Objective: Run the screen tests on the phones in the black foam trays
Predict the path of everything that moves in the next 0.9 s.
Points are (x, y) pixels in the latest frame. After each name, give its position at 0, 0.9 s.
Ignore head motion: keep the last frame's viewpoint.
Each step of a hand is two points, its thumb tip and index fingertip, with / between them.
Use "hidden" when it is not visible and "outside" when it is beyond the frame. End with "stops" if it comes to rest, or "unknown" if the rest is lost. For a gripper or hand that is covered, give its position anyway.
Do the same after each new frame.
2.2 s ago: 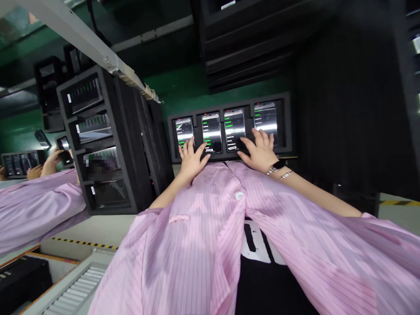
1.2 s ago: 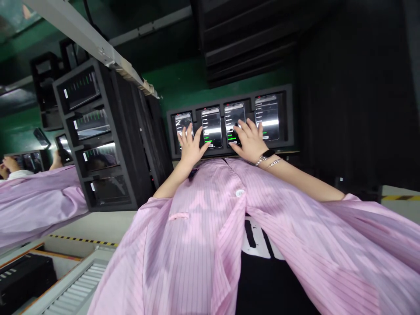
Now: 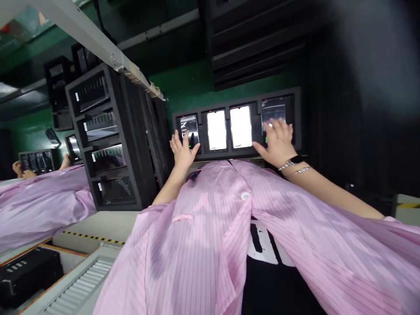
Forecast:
left hand: (198, 144)/(188, 132) (223, 152)/(218, 137)
right hand: (253, 143)/(262, 124) (243, 150)/(249, 133)

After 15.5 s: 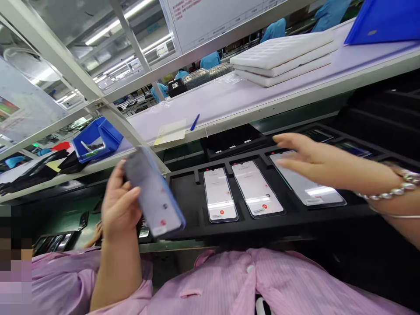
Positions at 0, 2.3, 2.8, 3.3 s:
blue-edged smartphone: (154, 192) (189, 195) stops
blue-edged smartphone: (257, 187) (254, 181) (252, 179) (260, 185)
right hand: (274, 162)/(270, 143) (245, 169)/(248, 162) (245, 171)/(247, 165) (260, 174)/(263, 175)

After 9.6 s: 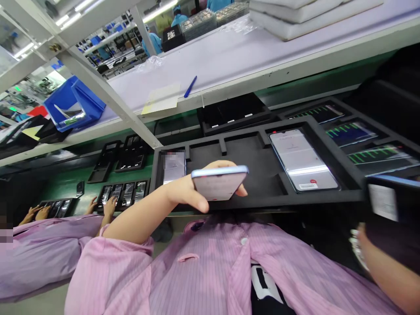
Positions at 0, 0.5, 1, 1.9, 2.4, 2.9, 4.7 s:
blue-edged smartphone: (220, 183) (185, 166) (157, 153) (210, 171) stops

